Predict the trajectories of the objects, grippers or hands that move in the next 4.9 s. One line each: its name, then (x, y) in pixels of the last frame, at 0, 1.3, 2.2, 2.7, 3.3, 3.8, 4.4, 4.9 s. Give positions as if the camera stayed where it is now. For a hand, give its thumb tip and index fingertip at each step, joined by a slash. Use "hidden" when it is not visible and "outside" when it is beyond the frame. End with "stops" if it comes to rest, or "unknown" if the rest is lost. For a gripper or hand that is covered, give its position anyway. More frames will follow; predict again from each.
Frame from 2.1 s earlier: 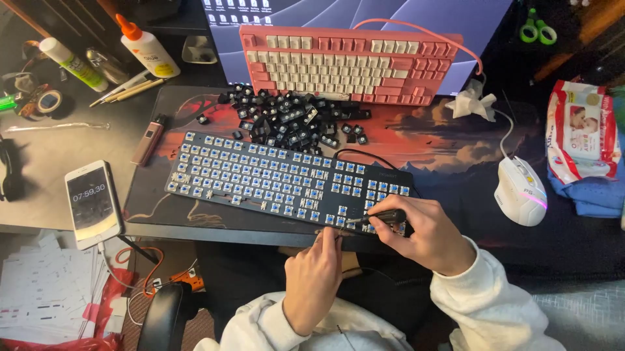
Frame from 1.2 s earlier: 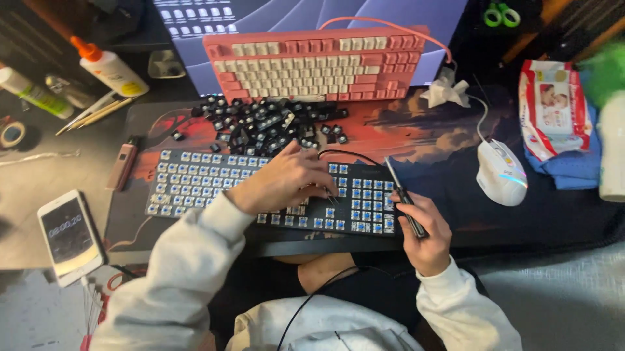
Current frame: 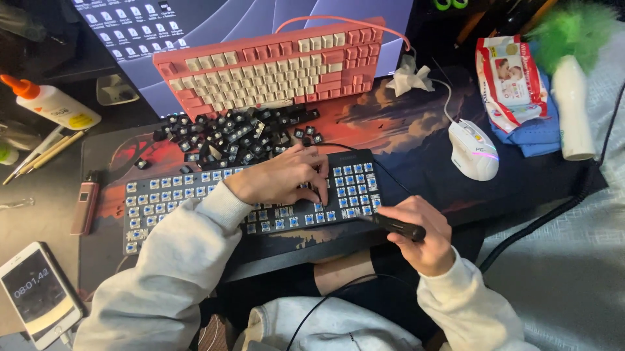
black-handled screwdriver: (389, 224) (350, 202) (339, 207) (340, 202) stops
right hand: (383, 232)/(381, 207) (339, 208)/(337, 199) (334, 216)/(334, 216) (336, 210)/(330, 201) (336, 215)/(340, 206) (345, 210)/(354, 205) (340, 211)/(347, 204) (344, 209)/(352, 201)

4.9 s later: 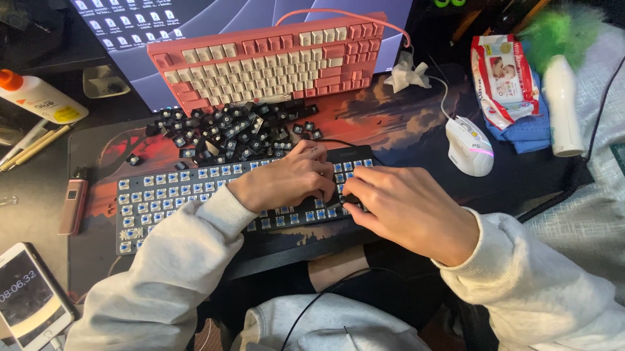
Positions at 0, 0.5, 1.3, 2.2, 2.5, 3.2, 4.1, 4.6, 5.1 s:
left hand: (323, 194)/(317, 199) (322, 195)/(317, 200) (325, 199)/(313, 199) (319, 193)/(308, 194) (317, 188)/(305, 193) (320, 182)/(322, 192) (324, 194)/(316, 198) (318, 189)/(324, 203) (316, 187)/(319, 203)
right hand: (349, 206)/(357, 199) (347, 209)/(354, 204) (341, 214)/(346, 208) (346, 211)/(347, 202) (365, 213)/(331, 196) (357, 215)/(303, 197) (331, 233)/(306, 201) (366, 209)/(354, 209) (332, 220)/(353, 209)

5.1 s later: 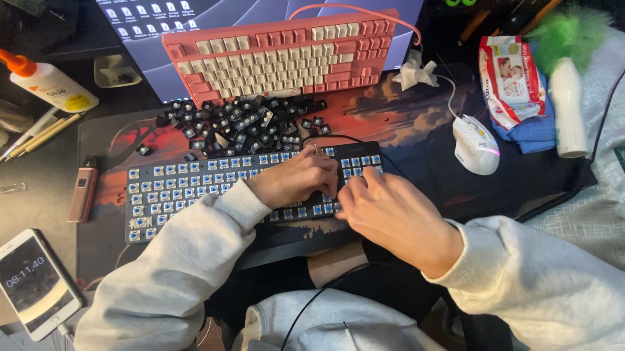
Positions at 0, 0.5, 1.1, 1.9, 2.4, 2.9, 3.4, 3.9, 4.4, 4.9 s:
left hand: (325, 182)/(327, 197) (333, 193)/(328, 196) (334, 194)/(328, 197) (334, 190)/(327, 196) (335, 191)/(326, 197) (331, 185)/(321, 196) (326, 182)/(325, 195) (328, 182)/(328, 196) stops
right hand: (341, 214)/(362, 203) (356, 197)/(357, 201) (364, 206)/(366, 203) (357, 201)/(356, 199) (362, 202)/(360, 195) (354, 209)/(365, 196) (345, 205)/(347, 200) (350, 208)/(352, 205) (366, 203)/(356, 205) (362, 206)/(355, 205)

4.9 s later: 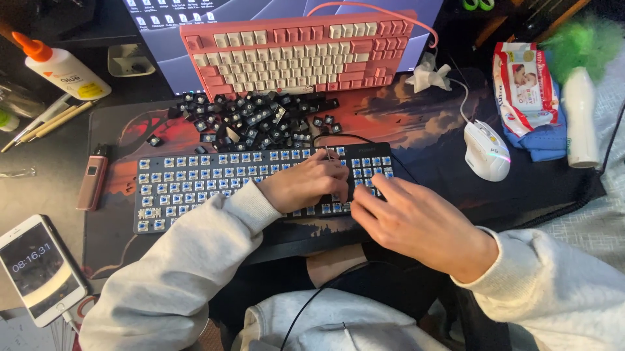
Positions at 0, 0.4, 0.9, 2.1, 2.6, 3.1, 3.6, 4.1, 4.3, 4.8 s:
black-handled screwdriver: hidden (367, 198) (392, 194) (407, 172) (392, 156) (390, 161) stops
thin metal tweezers: hidden hidden hidden hidden (340, 241) (333, 232) (320, 237) (322, 234) (322, 234) hidden
left hand: (340, 184)/(338, 196) (338, 186)/(337, 199) (329, 188)/(345, 203) (322, 234)/(330, 229) (339, 249)/(334, 239) (341, 237)/(338, 232) (334, 230)/(335, 217) (335, 230)/(336, 216) (332, 231)/(336, 214) (319, 238)/(332, 217)
right hand: (373, 207)/(366, 205) (369, 213)/(364, 214) (407, 196)/(391, 187) (409, 179)/(409, 166) (396, 165)/(393, 151) (394, 168)/(393, 155) stops

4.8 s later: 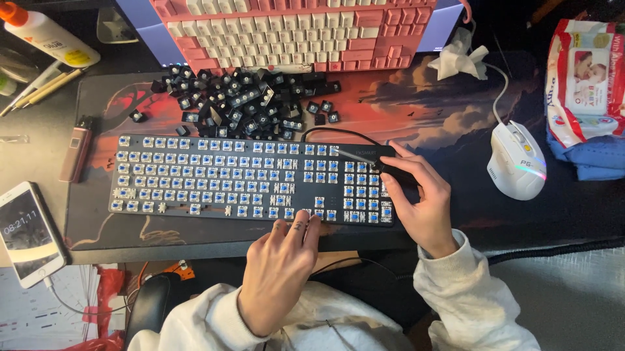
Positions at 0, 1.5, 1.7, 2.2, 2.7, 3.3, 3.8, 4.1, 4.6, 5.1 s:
thin metal tweezers: hidden (311, 239) (312, 240) (321, 231) (319, 230) (318, 233) (315, 234) hidden hidden hidden
left hand: (294, 239)/(309, 219) (315, 246)/(311, 233) (315, 249)/(311, 236) (321, 248)/(317, 237) (320, 247)/(316, 234) (321, 248)/(315, 235) (322, 239)/(316, 241) (319, 241)/(317, 235) (106, 156)/(111, 150) (93, 175)/(98, 178)

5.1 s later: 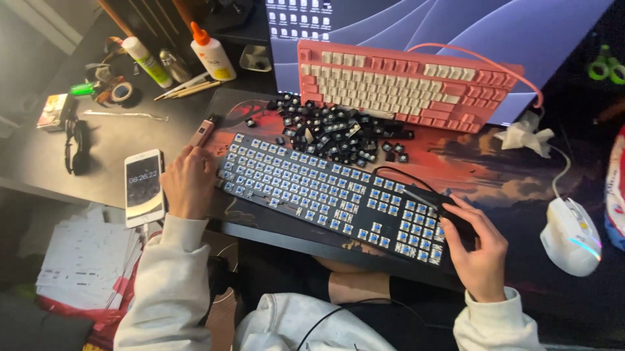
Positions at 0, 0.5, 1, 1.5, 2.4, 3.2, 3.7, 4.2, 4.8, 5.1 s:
black-handled screwdriver: (440, 210) (466, 205) (468, 212) (455, 188) (435, 174) (425, 173) (416, 181) stops
left hand: (207, 156)/(208, 160) (252, 153)/(256, 141) (410, 184)/(410, 181) (411, 178)/(409, 180) (406, 180)/(408, 181) (408, 177)/(409, 180) (409, 177)/(408, 182) (409, 176)/(400, 174) (409, 181)/(399, 174) (408, 179)/(405, 181)
right hand: (444, 222)/(446, 206) (470, 213)/(480, 201) (475, 208)/(474, 206) (458, 178)/(454, 182) (424, 176)/(418, 175) (428, 177)/(415, 168) (445, 188)/(433, 172) (435, 188)/(422, 183) (434, 190)/(420, 186) (439, 179)/(445, 180)

